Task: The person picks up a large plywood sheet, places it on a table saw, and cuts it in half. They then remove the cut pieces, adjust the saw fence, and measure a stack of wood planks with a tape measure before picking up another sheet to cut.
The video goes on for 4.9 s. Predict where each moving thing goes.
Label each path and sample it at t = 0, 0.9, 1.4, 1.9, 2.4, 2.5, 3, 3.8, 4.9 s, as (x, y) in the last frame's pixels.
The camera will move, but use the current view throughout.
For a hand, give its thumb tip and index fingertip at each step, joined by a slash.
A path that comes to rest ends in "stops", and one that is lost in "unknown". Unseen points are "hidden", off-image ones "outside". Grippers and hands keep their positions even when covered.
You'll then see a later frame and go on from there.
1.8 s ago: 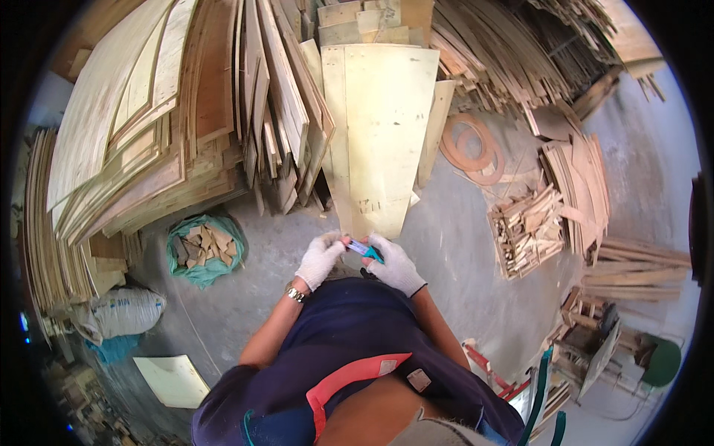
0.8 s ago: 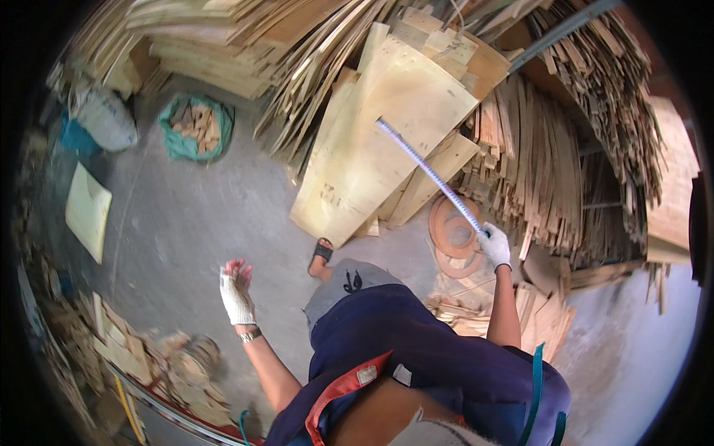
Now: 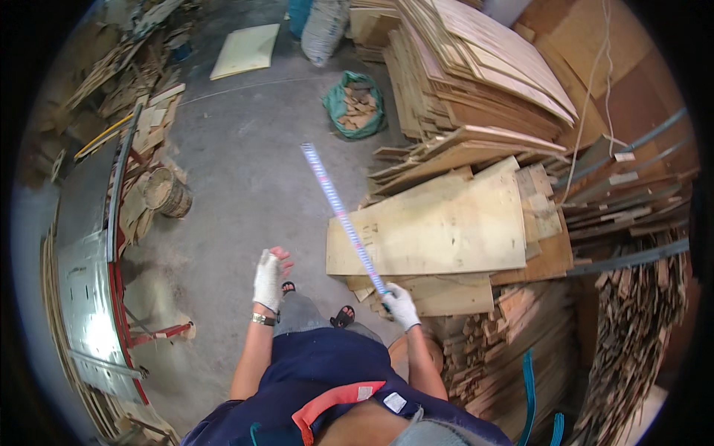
teal and black tape measure: (387, 298) (288, 194) (292, 117) (276, 54) (323, 15) (347, 13) outside (374, 1) (367, 8)
left hand: (270, 251)/(276, 249) (185, 152)/(200, 157) (237, 92)/(241, 97) (254, 52)/(257, 56) (271, 15)/(273, 18) (278, 9)/(281, 13) (260, 58)/(260, 64) (255, 65)/(256, 71) (251, 64)/(253, 68)
right hand: (382, 295)/(381, 289) (292, 210)/(293, 204) (291, 126)/(292, 126) (273, 54)/(274, 55) (325, 22)/(325, 25) (344, 13)/(345, 16) outside (367, 1)/(377, 2) (362, 7)/(372, 9)

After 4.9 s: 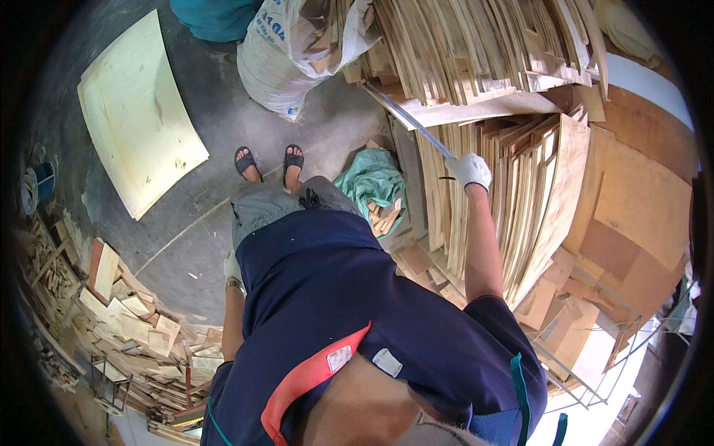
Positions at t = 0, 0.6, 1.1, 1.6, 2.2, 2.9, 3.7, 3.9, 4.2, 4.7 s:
teal and black tape measure: (456, 164) (455, 169) (451, 168) (386, 216) (330, 303) (281, 329) (238, 349) (237, 378) (225, 402) hidden
left hand: (233, 249)/(237, 247) (229, 247)/(233, 248) (231, 245)/(236, 244) (218, 227)/(224, 228) (194, 178)/(193, 181) (263, 171)/(259, 146) (329, 277)/(328, 266) (338, 321)/(338, 312) (322, 381)/(327, 377) (279, 322)/(282, 303)
right hand: (448, 158)/(463, 165) (446, 165)/(456, 170) (439, 161)/(451, 172) (379, 210)/(381, 217) (330, 291)/(326, 303) (252, 320)/(241, 319) (244, 355)/(243, 346) (236, 384)/(238, 379) (222, 407)/(225, 404) (225, 397)/(219, 397)

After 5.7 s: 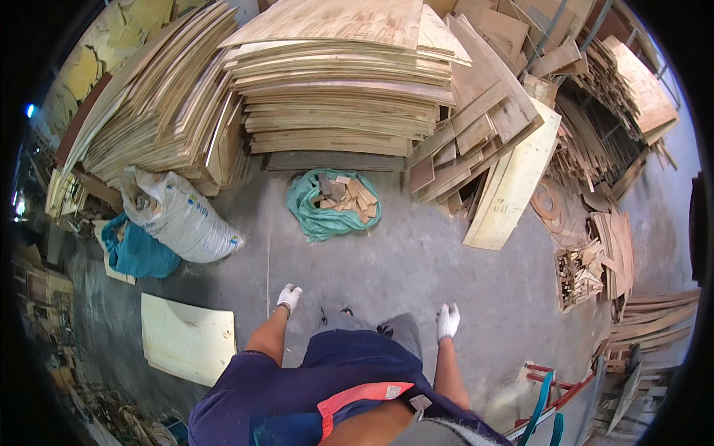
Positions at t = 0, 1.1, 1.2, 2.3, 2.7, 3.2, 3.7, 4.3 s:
large knotty plywood sheet: (335, 22) (344, 18) (343, 18) (346, 64) (345, 68) (355, 74) (369, 73) (363, 98)
left hand: (299, 290)/(297, 289) (346, 318)/(351, 318) (342, 316)/(346, 317) (275, 180)/(271, 182) (291, 138)/(282, 148) (298, 123)/(300, 125) (300, 143)/(302, 142) (321, 213)/(324, 211)
right hand: (445, 304)/(449, 301) (402, 53)/(400, 57) (402, 53)/(399, 56) (466, 165)/(455, 169) (481, 169)/(469, 172) (485, 179)/(471, 184) (470, 197)/(461, 207) (473, 243)/(466, 259)

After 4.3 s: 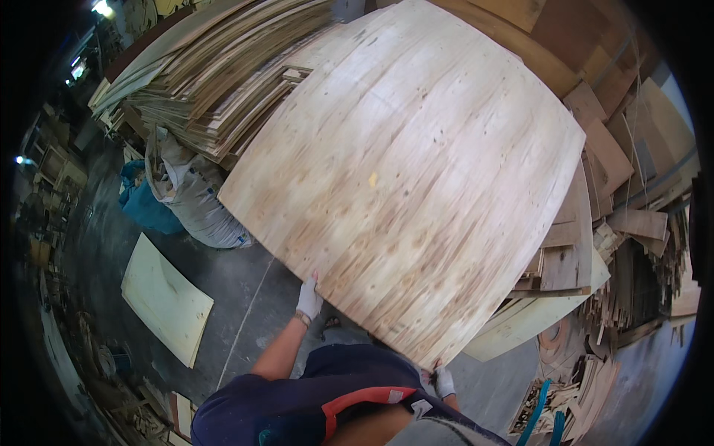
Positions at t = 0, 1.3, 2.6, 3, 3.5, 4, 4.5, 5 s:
large knotty plywood sheet: (413, 178) (442, 201) (176, 290) (235, 245) (279, 273) (315, 326) (307, 334) (340, 360)
left hand: (315, 272)/(321, 267) (301, 305)/(316, 305) outside (653, 390)/(616, 404) (611, 383)/(595, 377) (504, 410)/(507, 397) (473, 398)/(477, 385) (509, 341)/(508, 330)
right hand: (441, 359)/(427, 367) (545, 232)/(540, 247) (390, 93)/(376, 110) (280, 104)/(276, 135) (253, 146)/(264, 170) (263, 159)/(274, 179) (249, 145)/(260, 158) (242, 185)/(258, 201)

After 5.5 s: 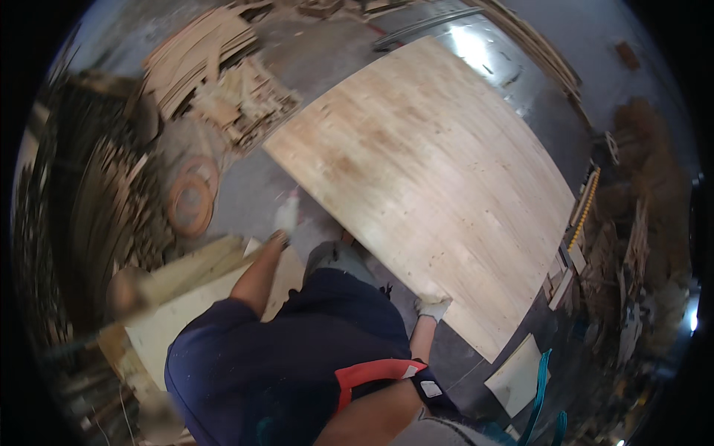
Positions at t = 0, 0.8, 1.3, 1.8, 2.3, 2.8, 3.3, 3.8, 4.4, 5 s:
large knotty plywood sheet: (435, 184) (430, 176) (438, 161) (442, 158) (454, 145) (461, 136) (469, 126) (478, 113) (484, 105) (495, 93)
left hand: (292, 192)/(299, 202) (309, 189)/(319, 191) (302, 152)/(317, 157) (302, 151)/(311, 161) (315, 137)/(325, 148) (328, 125)/(336, 135) (340, 109)/(345, 122) (371, 102)/(351, 96) (408, 106)/(406, 87) (423, 96)/(420, 80)
right hand: (452, 296)/(442, 283) (462, 335)/(454, 323) (471, 318)/(461, 307) (465, 312)/(456, 299) (472, 302)/(459, 297) (482, 283)/(468, 276) (489, 260)/(478, 253) (498, 245)/(488, 239) (510, 233)/(497, 230) (515, 196)/(524, 216)

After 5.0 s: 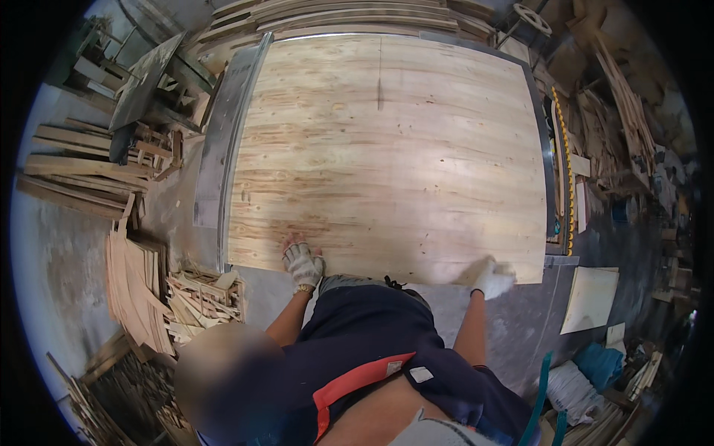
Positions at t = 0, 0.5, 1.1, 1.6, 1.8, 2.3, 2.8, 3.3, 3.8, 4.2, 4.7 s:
large knotty plywood sheet: (385, 151) (389, 128) (380, 131) (381, 135) (381, 135) (381, 128) (385, 136) (392, 147) (390, 163) (389, 170) (400, 186)
left hand: (317, 252)/(299, 234) (323, 224)/(305, 204) (325, 222)/(310, 201) (325, 205)/(308, 188) (324, 201)/(307, 182) (321, 189)/(305, 170) (319, 181)/(304, 163) (319, 177)/(305, 159) (321, 174)/(307, 157) (322, 173)/(308, 156) (326, 169)/(311, 151)
right hand: (488, 261)/(508, 271) (423, 256)/(437, 219) (431, 253)/(441, 213) (431, 238)/(439, 203) (430, 236)/(438, 200) (425, 225)/(435, 189) (422, 216)/(433, 182) (423, 213)/(435, 182) (422, 214)/(436, 184) (423, 212)/(437, 185) (416, 237)/(432, 213)

